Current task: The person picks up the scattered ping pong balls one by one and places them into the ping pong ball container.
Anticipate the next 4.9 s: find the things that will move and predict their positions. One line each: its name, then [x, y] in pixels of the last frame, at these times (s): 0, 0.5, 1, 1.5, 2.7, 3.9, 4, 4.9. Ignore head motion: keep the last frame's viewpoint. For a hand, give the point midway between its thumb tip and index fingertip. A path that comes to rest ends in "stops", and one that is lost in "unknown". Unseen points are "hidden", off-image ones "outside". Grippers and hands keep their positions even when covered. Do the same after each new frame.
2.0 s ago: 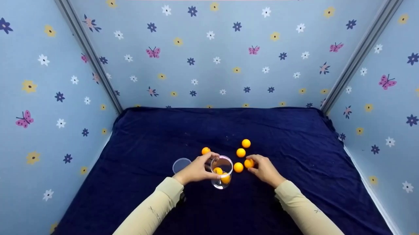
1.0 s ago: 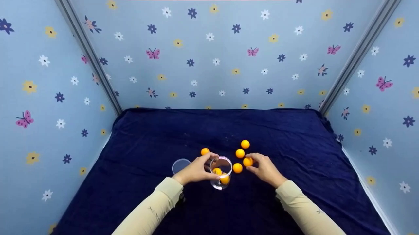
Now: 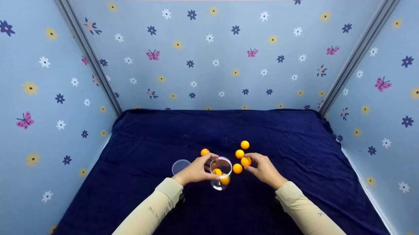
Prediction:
orange ping pong ball: [245, 161] [243, 160] [239, 160] [237, 159] [228, 163] [225, 169] [218, 179] [218, 179]
right hand: [239, 159] [237, 158] [233, 157] [231, 157] [222, 161] [221, 164] [221, 164] [236, 156]

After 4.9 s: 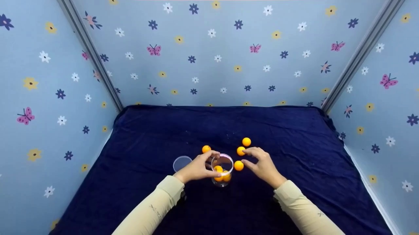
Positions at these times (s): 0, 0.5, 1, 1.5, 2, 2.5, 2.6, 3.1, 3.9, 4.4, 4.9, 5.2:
orange ping pong ball: [239, 166] [239, 166] [239, 166] [239, 166] [239, 166] [238, 165] [238, 166] [239, 165] [239, 157] [237, 156] [230, 157] [228, 160]
right hand: [238, 153] [239, 156] [237, 159] [235, 161] [233, 161] [233, 162] [232, 162] [233, 161] [233, 154] [231, 152] [225, 154] [222, 156]

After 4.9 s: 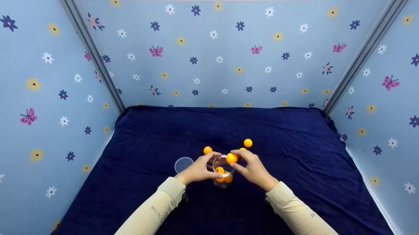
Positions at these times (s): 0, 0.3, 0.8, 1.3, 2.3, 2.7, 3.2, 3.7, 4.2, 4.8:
orange ping pong ball: [232, 159] [230, 161] [229, 162] [226, 168] stops
left hand: [217, 162] [217, 161] [205, 149] [199, 148] [203, 146] [204, 146] stops
right hand: [226, 155] [224, 157] [223, 159] [224, 159] [220, 162] stops

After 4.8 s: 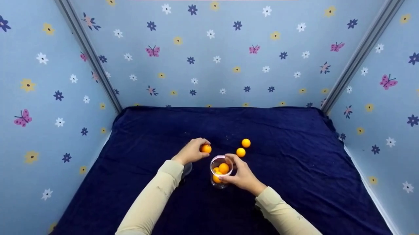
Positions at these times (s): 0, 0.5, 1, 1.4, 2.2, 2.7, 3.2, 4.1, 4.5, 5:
orange ping pong ball: [206, 149] [206, 150] [207, 149] [209, 150] [213, 157] [217, 161] [217, 162] [216, 167] stops
left hand: [205, 146] [204, 148] [206, 147] [208, 148] [211, 155] [214, 159] [214, 159] [211, 155] [210, 159] [214, 163]
right hand: [217, 163] [217, 163] [217, 164] [217, 163] [218, 165] [218, 164] [218, 164] [222, 163] [233, 158] [238, 158]

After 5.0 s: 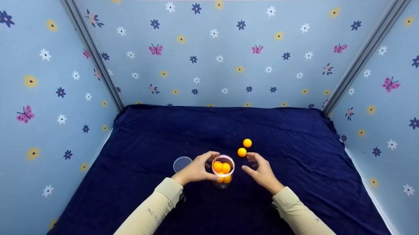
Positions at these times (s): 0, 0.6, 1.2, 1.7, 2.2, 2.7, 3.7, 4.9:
right hand: [240, 157] [241, 155] [243, 154] [241, 151] [239, 149] [236, 148] stops

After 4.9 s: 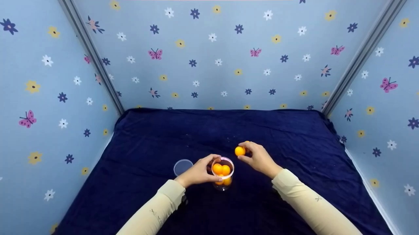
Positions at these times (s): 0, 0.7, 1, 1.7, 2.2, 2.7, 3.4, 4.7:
orange ping pong ball: [240, 151] [237, 155] [235, 158] [230, 166] [227, 168] [226, 173] stops
right hand: [233, 148] [231, 153] [229, 156] [224, 163] [222, 166] [223, 163] [234, 153] [242, 150]

